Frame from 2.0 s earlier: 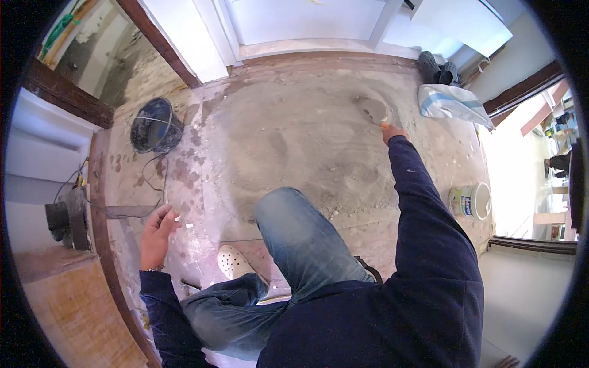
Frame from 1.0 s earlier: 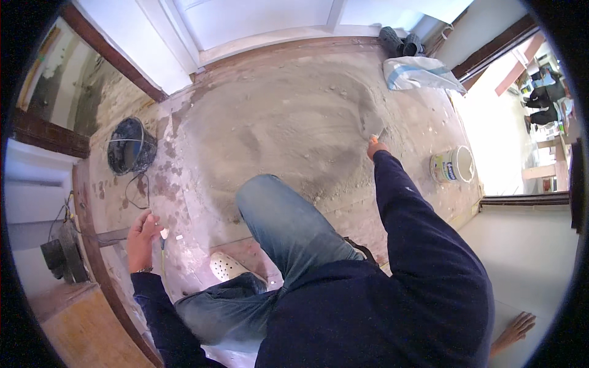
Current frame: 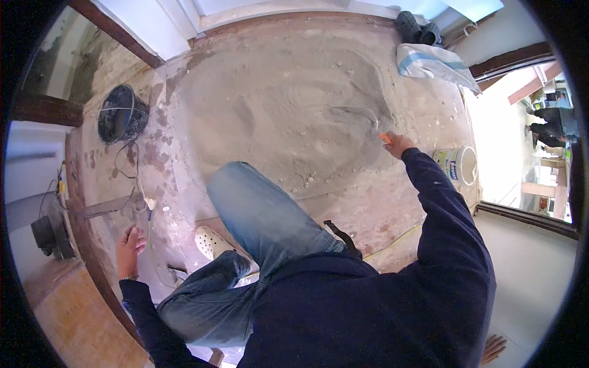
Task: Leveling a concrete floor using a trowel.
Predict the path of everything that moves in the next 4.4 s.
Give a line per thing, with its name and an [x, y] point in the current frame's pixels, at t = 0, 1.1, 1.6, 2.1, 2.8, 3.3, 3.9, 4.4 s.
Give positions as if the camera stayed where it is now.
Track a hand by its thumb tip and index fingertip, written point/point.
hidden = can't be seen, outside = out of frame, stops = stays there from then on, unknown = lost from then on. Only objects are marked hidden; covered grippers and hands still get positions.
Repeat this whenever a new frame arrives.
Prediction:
metal trowel with orange handle: [366, 123] [270, 141] [240, 145] [214, 120] [240, 110] [257, 100] [237, 122] [248, 134]
left hand: [133, 226]/[135, 222] [137, 242]/[139, 238] [140, 250]/[141, 246] [141, 251]/[141, 247] [134, 230]/[136, 224] [135, 224]/[136, 217] [141, 245]/[144, 241] [154, 239]/[153, 235]
right hand: [386, 144]/[390, 135] [292, 164]/[292, 153] [246, 171]/[246, 161] [213, 144]/[218, 146] [253, 132]/[254, 122] [275, 122]/[274, 114] [260, 135]/[246, 127] [281, 130]/[260, 127]

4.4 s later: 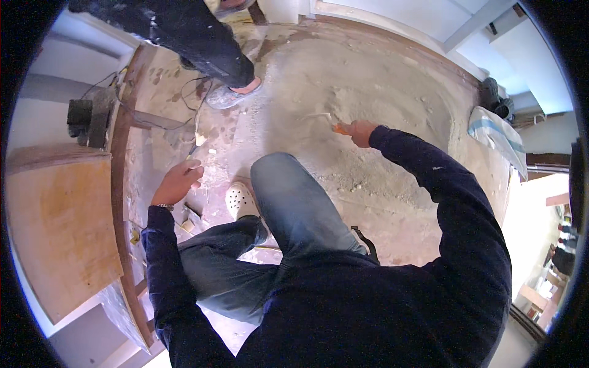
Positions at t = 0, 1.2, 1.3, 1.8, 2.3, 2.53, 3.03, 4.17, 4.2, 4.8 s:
metal trowel with orange handle: [326, 121] [435, 166] [441, 168] [408, 134] [339, 122] [325, 107] [326, 80] [401, 93] [404, 95] [438, 149]
left hand: [202, 167]/[199, 164] [212, 145]/[209, 140] [213, 144]/[210, 139] [215, 139]/[214, 135] [208, 155]/[206, 150] [201, 166]/[201, 160] [199, 173]/[199, 167] [228, 139]/[227, 134] [229, 139]/[228, 134] [228, 133]/[228, 128]
right hand: [356, 132]/[338, 121] [470, 180]/[451, 169] [476, 182]/[458, 171] [427, 167]/[426, 153] [356, 125]/[353, 117] [345, 110]/[344, 102] [347, 87]/[348, 81] [411, 111]/[415, 110] [414, 112]/[418, 112] [439, 155]/[442, 170]

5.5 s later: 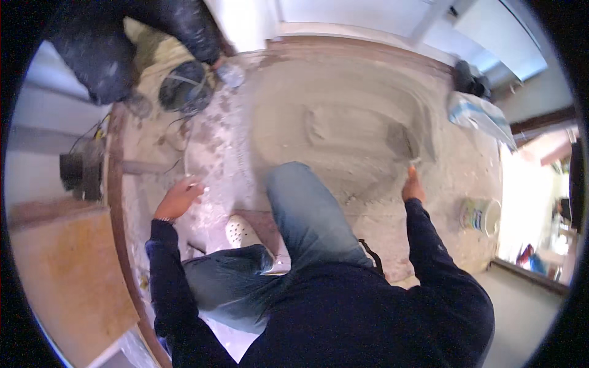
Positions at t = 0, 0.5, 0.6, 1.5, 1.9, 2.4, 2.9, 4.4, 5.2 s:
metal trowel with orange handle: [407, 150] [304, 164] [290, 185] [257, 184] [225, 142] [242, 106] [329, 103] [282, 122] [367, 157]
left hand: [202, 182]/[201, 179] [202, 208]/[197, 201] [197, 217]/[192, 210] [182, 233]/[173, 224] [185, 251]/[175, 239] [191, 248]/[181, 237] [205, 224]/[196, 210] [192, 223]/[184, 214] [201, 192]/[193, 181]
right hand: [410, 175]/[415, 165] [329, 193]/[330, 181] [321, 206]/[319, 193] [266, 194]/[270, 199] [234, 143]/[238, 154] [243, 110]/[239, 120] [336, 128]/[342, 121] [294, 125]/[296, 133] [377, 146]/[399, 142]

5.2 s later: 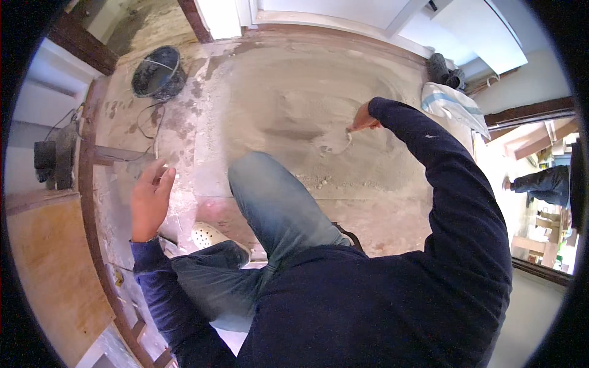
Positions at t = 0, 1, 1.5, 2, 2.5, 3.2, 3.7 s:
metal trowel with orange handle: [339, 140] [398, 102] [386, 82] [384, 104] [370, 99] [379, 105] [329, 107]
left hand: [172, 168]/[164, 159] [163, 182]/[156, 171] [175, 167]/[167, 157] [168, 176]/[161, 166] [175, 152]/[168, 147] [161, 98]/[161, 100] [142, 52]/[148, 51]
right hand: [349, 128]/[372, 126] [412, 88]/[415, 86] [406, 86]/[406, 84] [384, 120]/[387, 117] [378, 123]/[379, 118] [384, 124]/[385, 121] [339, 113]/[345, 120]

